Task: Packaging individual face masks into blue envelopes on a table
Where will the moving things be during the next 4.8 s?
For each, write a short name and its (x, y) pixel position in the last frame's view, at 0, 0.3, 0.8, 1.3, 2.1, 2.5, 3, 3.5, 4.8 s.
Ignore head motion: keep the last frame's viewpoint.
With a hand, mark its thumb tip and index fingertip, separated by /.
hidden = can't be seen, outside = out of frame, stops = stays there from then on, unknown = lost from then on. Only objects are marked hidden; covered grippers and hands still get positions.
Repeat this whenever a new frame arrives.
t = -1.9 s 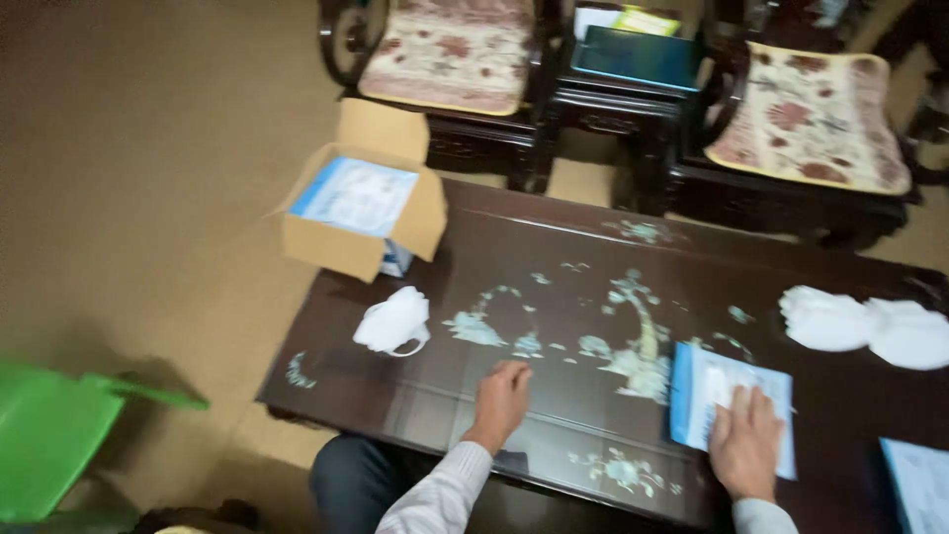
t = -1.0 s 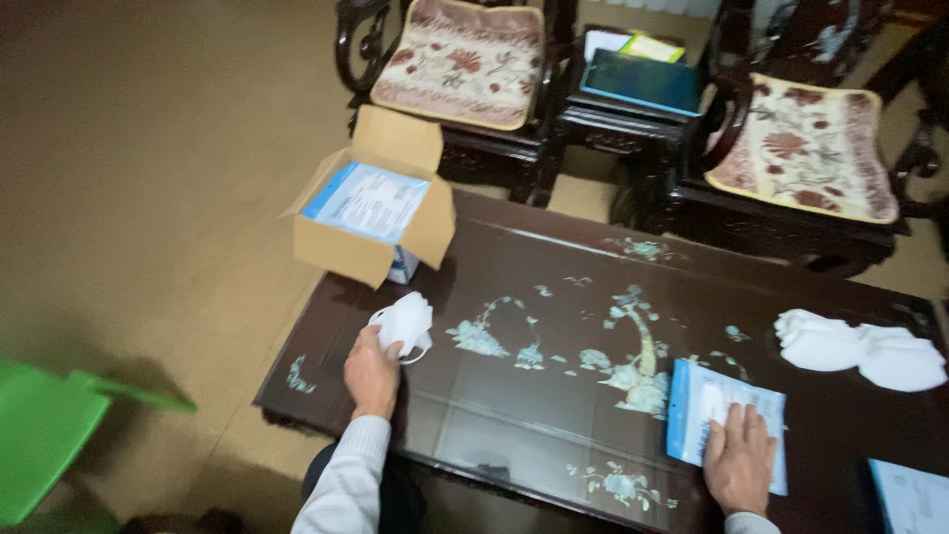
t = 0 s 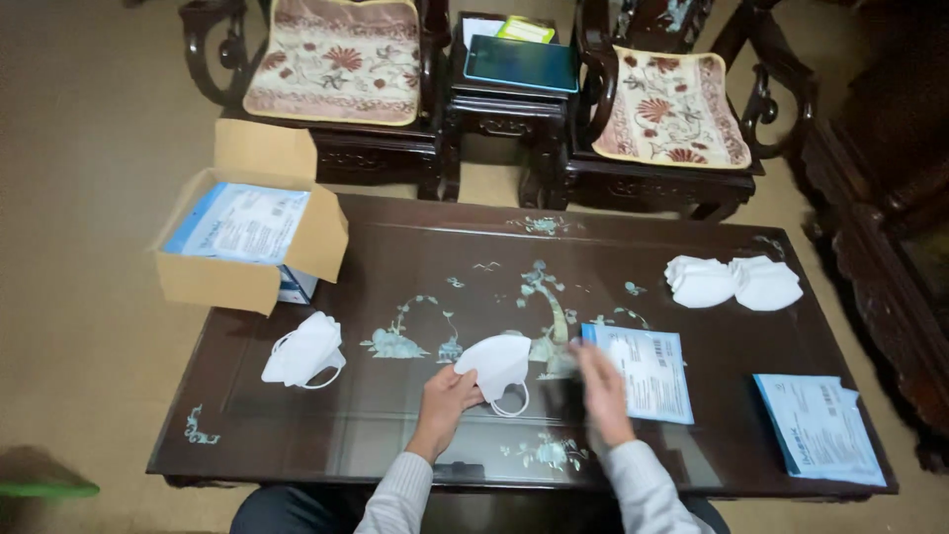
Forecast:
blue mask envelope: (639, 372) (639, 372) (639, 372) (639, 372) (636, 371) (627, 372) (538, 379) (524, 380) (529, 379)
white face mask: (494, 363) (490, 358) (491, 354) (490, 386) (488, 375) (493, 381) (498, 386) hidden hidden
left hand: (475, 373)/(478, 367) (488, 374)/(492, 373) (489, 376)/(488, 377) (467, 362)/(478, 362) (487, 362)/(481, 364) (491, 370)/(490, 368) (499, 381)/(502, 388) (498, 347)/(512, 362) (510, 376)/(515, 375)
right hand: (583, 350)/(574, 339) (502, 367)/(500, 377) (497, 375)/(496, 374) (506, 379)/(505, 371) (587, 375)/(615, 362) (606, 376)/(610, 377) (515, 394)/(520, 389) (525, 385)/(542, 350) (520, 393)/(530, 352)

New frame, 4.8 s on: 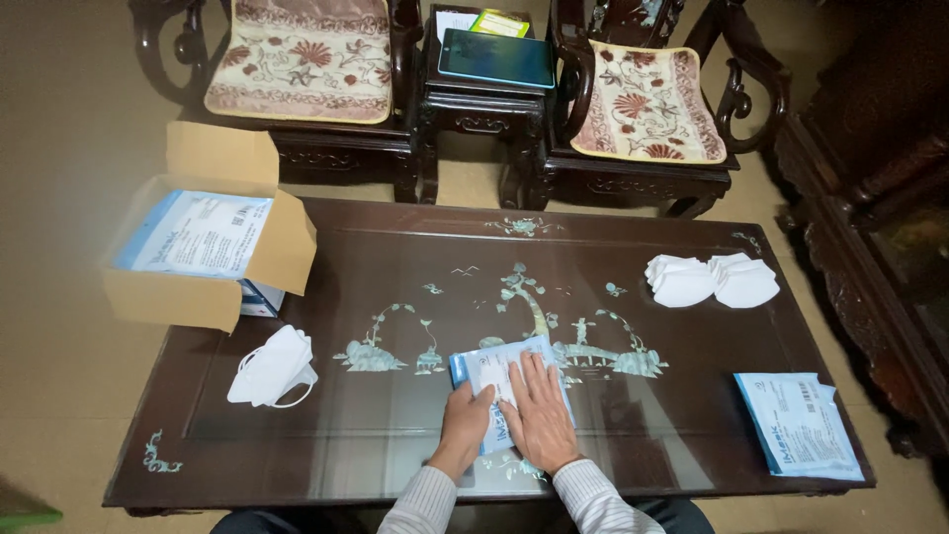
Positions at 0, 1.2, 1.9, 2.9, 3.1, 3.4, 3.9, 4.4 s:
blue mask envelope: (510, 392) (615, 378) stops
white face mask: (271, 366) (271, 366) (278, 357) (467, 394) (476, 378) (469, 363) (467, 363) (468, 379)
left hand: (491, 387)/(497, 386) (430, 383)/(431, 370) (285, 384)/(251, 382) (444, 395)/(445, 404) (453, 389)/(456, 383) (459, 380)/(463, 377) (463, 382)/(462, 385) (463, 392)/(464, 386)
right hand: (502, 405)/(511, 362) (599, 382)/(613, 352) (606, 381)/(618, 352) (604, 387)/(630, 359) (552, 360)/(533, 356) (481, 375)/(479, 383) (478, 383)/(475, 384) (489, 386)/(481, 381)

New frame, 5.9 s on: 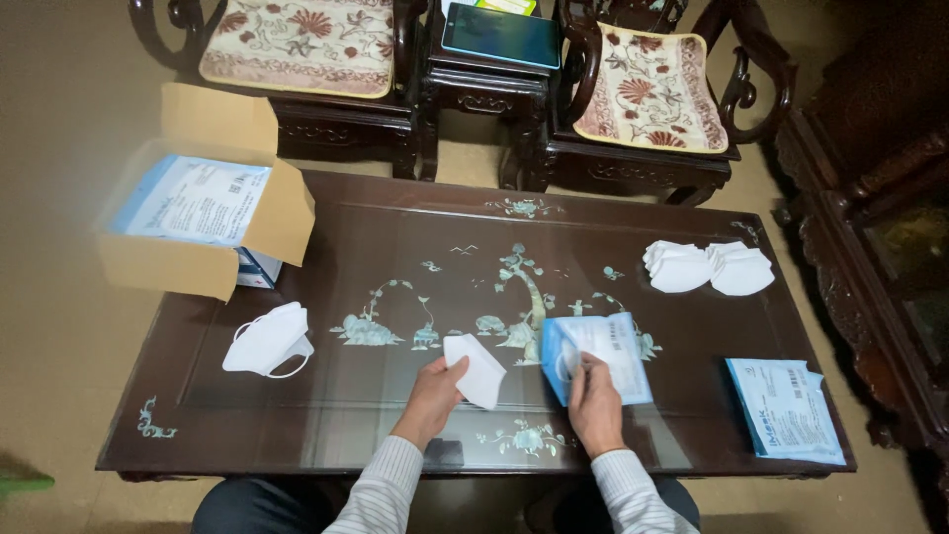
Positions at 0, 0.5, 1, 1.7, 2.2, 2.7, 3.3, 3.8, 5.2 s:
blue mask envelope: (596, 359) (516, 367) (512, 371) (515, 373) (514, 374) (514, 375) (557, 368) (611, 363) (611, 363)
left hand: (467, 360)/(472, 357) (478, 366)/(484, 372) (483, 350)/(504, 359) (492, 368)/(490, 377) (488, 368)/(491, 376) (488, 366)/(487, 380) (427, 359)/(428, 345) (375, 346)/(377, 337) (286, 344)/(281, 343)
right hand: (578, 372)/(582, 367) (492, 389)/(498, 385) (508, 373)/(524, 333) (508, 379)/(516, 339) (503, 381)/(511, 340) (499, 381)/(504, 343) (533, 369)/(549, 338) (599, 362)/(608, 337) (598, 364)/(625, 336)

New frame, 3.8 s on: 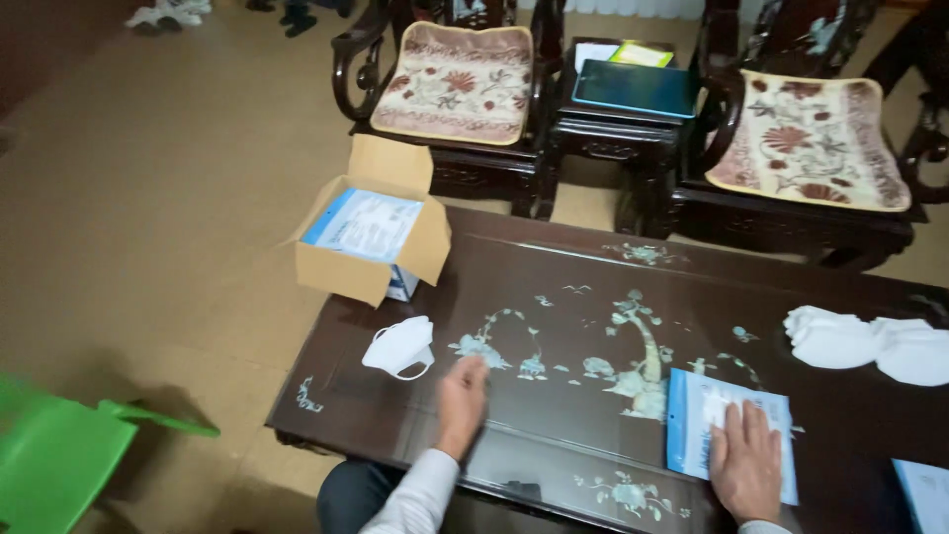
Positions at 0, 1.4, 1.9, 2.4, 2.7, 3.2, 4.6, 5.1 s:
blue mask envelope: (730, 435) (730, 435) (730, 435) (730, 435) (730, 435) (730, 435) (691, 423) (612, 417)
white face mask: (399, 344) (409, 335) (574, 394) (575, 386) (573, 382) (571, 418) (590, 417) (568, 411)
left hand: (483, 370)/(485, 362) (411, 352)/(406, 351) (556, 388)/(561, 387) (568, 398)/(567, 403) (566, 400)/(566, 404) (563, 412)/(566, 406) (584, 409)/(588, 408) (571, 409)/(572, 419)
right hand: (717, 432)/(730, 407) (715, 434)/(752, 409) (583, 405)/(579, 407) (580, 400)/(578, 403) (580, 407)/(578, 407) (592, 404)/(585, 402) (669, 432)/(675, 426) (579, 434)/(583, 429)

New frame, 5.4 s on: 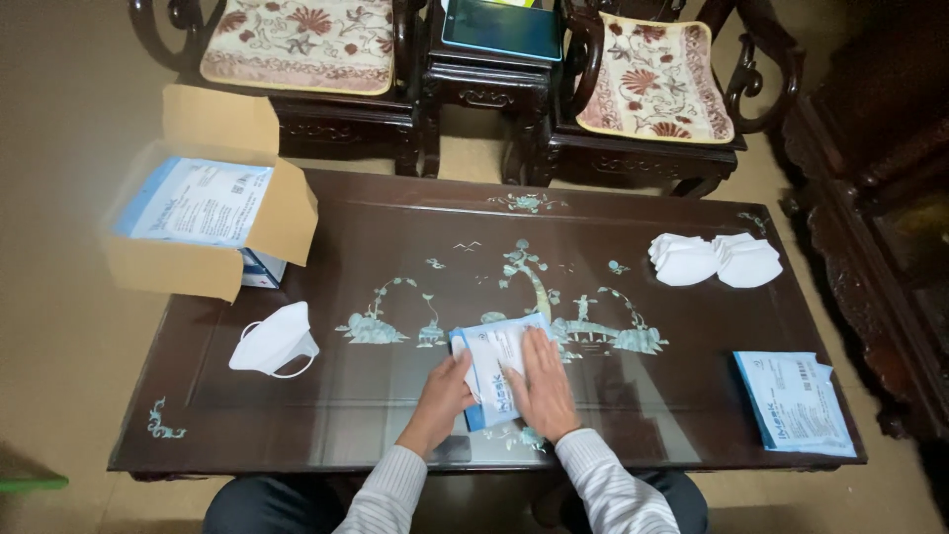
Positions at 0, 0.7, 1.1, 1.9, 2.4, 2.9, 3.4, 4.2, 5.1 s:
blue mask envelope: (509, 371) (513, 367) (514, 370) (514, 371) (529, 369) (621, 358) stops
white face mask: (274, 338) (274, 338) (274, 338) (274, 338) (274, 338) (274, 338) (283, 335) (477, 365) (473, 352)
left hand: (469, 350)/(484, 355) (505, 361)/(503, 358) (496, 360)/(501, 361) (492, 363)/(497, 368) (415, 356)/(415, 350) (423, 354)/(426, 349) (274, 360)/(247, 339) (457, 365)/(456, 366) (466, 359)/(468, 361)
right hand: (508, 370)/(525, 329) (512, 374)/(520, 335) (509, 376)/(518, 336) (505, 379)/(510, 340) (509, 374)/(527, 336) (607, 362)/(620, 334) (607, 358)/(622, 333) (595, 365)/(614, 338) (484, 362)/(482, 367)

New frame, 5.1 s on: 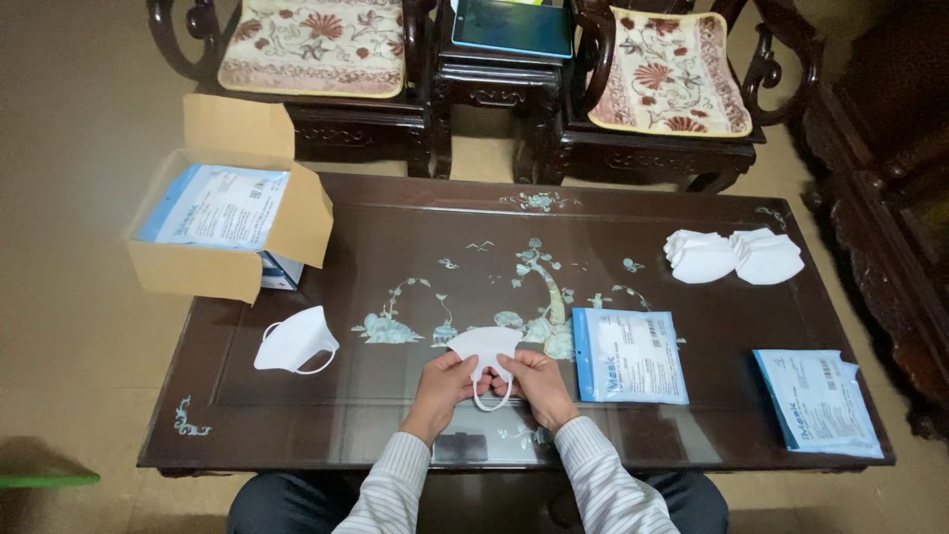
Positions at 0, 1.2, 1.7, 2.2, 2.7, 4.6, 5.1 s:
blue mask envelope: (629, 356) (629, 356) (631, 355) (560, 352) (522, 364) hidden (537, 330)
white face mask: (485, 349) (481, 362) (488, 369) (506, 377) (477, 369) hidden hidden
left hand: (478, 356)/(480, 358) (480, 350)/(480, 350) (486, 353)/(488, 355) (502, 364)/(508, 367) (458, 338)/(492, 349) unknown
right hand: (496, 359)/(494, 364) (527, 350)/(534, 340) (587, 365)/(605, 357) (545, 373)/(548, 372) (506, 376)/(516, 364) unknown

